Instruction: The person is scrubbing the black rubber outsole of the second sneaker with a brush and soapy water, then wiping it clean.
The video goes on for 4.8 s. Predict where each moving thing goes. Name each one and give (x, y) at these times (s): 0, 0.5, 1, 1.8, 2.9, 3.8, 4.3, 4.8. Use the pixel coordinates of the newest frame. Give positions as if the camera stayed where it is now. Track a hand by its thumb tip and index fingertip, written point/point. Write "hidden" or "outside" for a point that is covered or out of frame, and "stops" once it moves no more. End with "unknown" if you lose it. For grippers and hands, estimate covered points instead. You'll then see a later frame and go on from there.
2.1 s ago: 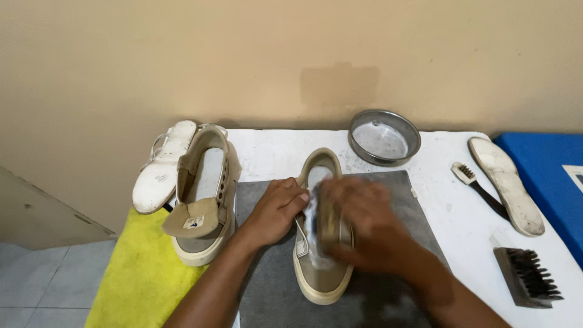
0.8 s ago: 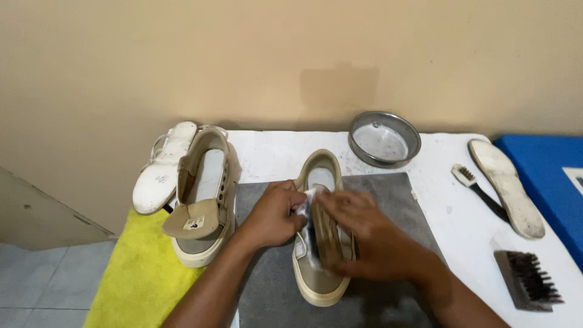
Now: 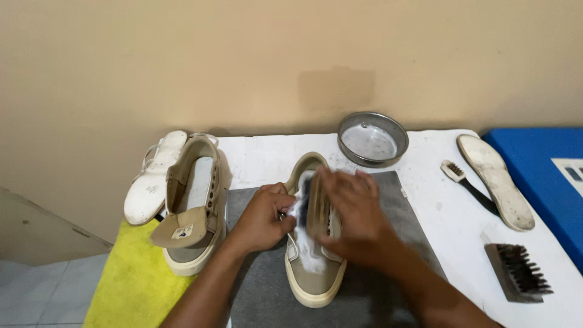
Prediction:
light wooden brush with dense black bristles: (316, 206) (318, 201) (311, 212) (315, 237) (318, 198) (318, 201) (319, 193) (344, 194)
left hand: (291, 219)/(289, 221) (291, 218)/(281, 217) (294, 216)/(284, 216) (291, 216)/(284, 216) (288, 216)/(278, 216) (293, 216)/(286, 219) (291, 214)/(279, 215) (293, 218)/(292, 215)
right hand: (315, 245)/(316, 177) (316, 239)/(314, 179) (316, 241)/(313, 183) (315, 249)/(309, 193) (313, 238)/(313, 175) (318, 242)/(312, 175) (321, 236)/(319, 167) (330, 227)/(367, 160)

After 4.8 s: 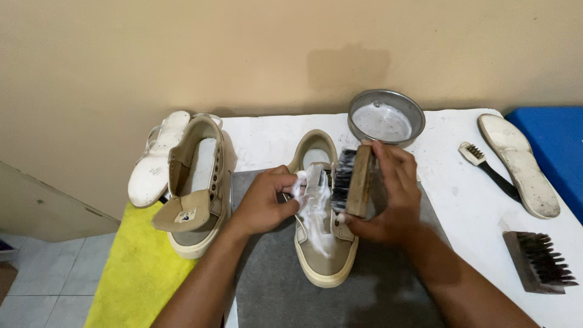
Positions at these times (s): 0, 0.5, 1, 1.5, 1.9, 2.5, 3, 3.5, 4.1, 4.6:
light wooden brush with dense black bristles: (353, 181) (366, 175) (422, 139) (430, 172) (450, 180) stops
dark wooden brush with stiff tufted bristles: (537, 261) (537, 261) (537, 261) (537, 261) (537, 261) (477, 202) (311, 180) (315, 199) (318, 205) (321, 175)
left hand: (299, 205)/(297, 202) (296, 190)/(296, 195) (296, 189)/(295, 195) (298, 188)/(290, 197) (301, 184)/(287, 196) (298, 184)/(298, 197) (299, 199)/(301, 198) (305, 190)/(307, 192) (299, 197)/(300, 198) (300, 195)/(295, 197)
right hand: (337, 215)/(379, 144) (356, 209)/(389, 135) (417, 150)/(436, 121) (427, 191)/(433, 165) (525, 253)/(568, 238) (481, 218)/(499, 174) (328, 197)/(301, 182) (305, 235)/(327, 175) (322, 238)/(317, 172) (323, 220)/(319, 162)

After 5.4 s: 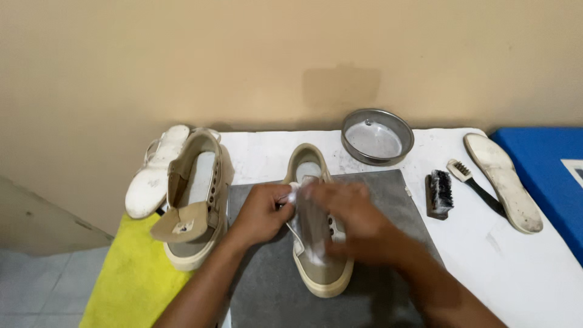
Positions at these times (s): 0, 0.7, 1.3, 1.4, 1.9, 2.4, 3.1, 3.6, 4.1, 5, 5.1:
dark wooden brush with stiff tufted bristles: (314, 221) (315, 184) (313, 211) (309, 193) (316, 222) (313, 197) (363, 173) (357, 186) (354, 187) (307, 215) (319, 181)
left hand: (294, 203)/(287, 209) (294, 200)/(287, 208) (292, 200)/(284, 204) (291, 200)/(283, 203) (289, 201)/(283, 206) (292, 203)/(286, 208) (296, 199)/(296, 198) (298, 199)/(300, 193) (298, 201)/(303, 189) (286, 197)/(294, 200) (289, 198)/(295, 204)
right hand: (319, 225)/(316, 169) (318, 224)/(312, 162) (323, 229)/(304, 168) (322, 234)/(300, 175) (323, 237)/(299, 182) (323, 234)/(304, 173) (378, 182)/(369, 142) (376, 209)/(365, 160) (372, 207)/(361, 161) (305, 235)/(314, 176) (311, 220)/(324, 157)

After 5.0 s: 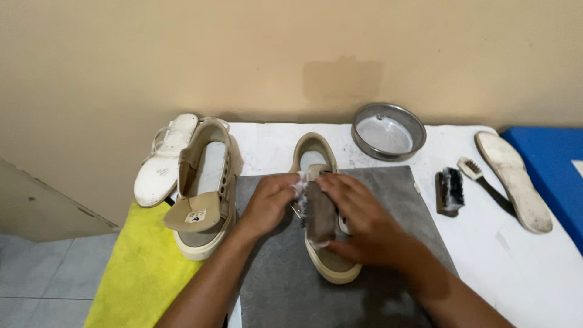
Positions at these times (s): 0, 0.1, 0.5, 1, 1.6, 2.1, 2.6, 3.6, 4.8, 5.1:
dark wooden brush with stiff tufted bristles: (319, 212) (333, 179) (324, 186) (328, 167) (324, 173) (345, 183) (376, 182) (376, 180) (370, 179) (330, 210)
left hand: (296, 193)/(303, 197) (299, 195)/(304, 201) (298, 187)/(306, 195) (296, 184)/(298, 200) (293, 179)/(294, 200) (298, 179)/(299, 197) (316, 202)/(309, 195) (323, 216)/(311, 219) (304, 189)/(310, 194) (312, 194)/(307, 208)
right hand: (315, 232)/(329, 174) (321, 218)/(340, 155) (320, 212)/(333, 149) (325, 208)/(323, 154) (320, 220)/(321, 155) (352, 217)/(355, 151) (406, 185)/(381, 153) (406, 184)/(382, 156) (358, 204)/(390, 158) (318, 237)/(347, 178)

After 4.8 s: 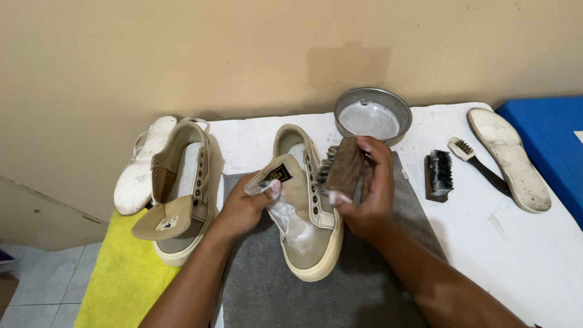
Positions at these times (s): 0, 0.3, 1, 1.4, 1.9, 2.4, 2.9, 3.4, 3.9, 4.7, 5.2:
dark wooden brush with stiff tufted bristles: (343, 169) (305, 203) (364, 152) (356, 158) (355, 158) (357, 159) (304, 192) (306, 214) (294, 189) (311, 225) (342, 164)
left hand: (281, 184)/(289, 188) (288, 188)/(286, 202) (296, 206)/(291, 197) (293, 210)/(290, 196) (296, 213)/(289, 189) (290, 206)/(289, 193) (289, 191)/(286, 198) (290, 186)/(290, 198) (285, 187)/(281, 199) (286, 187)/(284, 203) (292, 213)/(298, 193)
right hand: (331, 195)/(363, 144) (296, 232)/(318, 170) (377, 161)/(373, 129) (374, 170)/(364, 135) (374, 168)/(363, 134) (367, 174)/(367, 135) (304, 233)/(302, 158) (320, 246)/(300, 177) (295, 231)/(296, 158) (326, 265)/(292, 196) (335, 193)/(356, 128)

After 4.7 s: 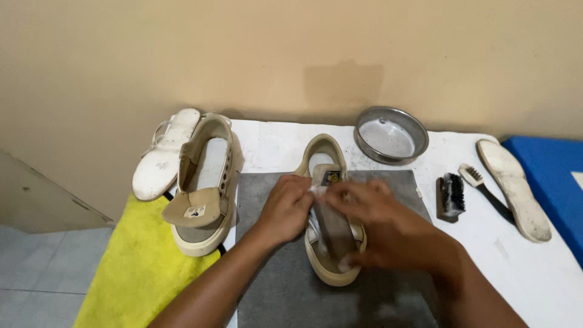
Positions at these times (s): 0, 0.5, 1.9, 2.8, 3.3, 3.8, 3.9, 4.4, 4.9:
dark wooden brush with stiff tufted bristles: (334, 231) (370, 176) (334, 213) (332, 214) (345, 246) (344, 230) (342, 217) (347, 238) (337, 235)
left hand: (310, 192)/(306, 206) (313, 217)/(320, 198) (315, 196)/(317, 193) (313, 195)/(320, 189) (316, 192)/(321, 197) (319, 192)/(325, 190) (318, 192)/(328, 184) (319, 194)/(326, 183) (315, 189)/(322, 190)
right hand: (345, 271)/(319, 200) (362, 202)/(385, 143) (335, 241)/(332, 179) (339, 251)/(333, 181) (359, 273)/(330, 215) (353, 264)/(323, 209) (352, 247)/(336, 199) (356, 247)/(336, 218) (349, 244)/(331, 215)

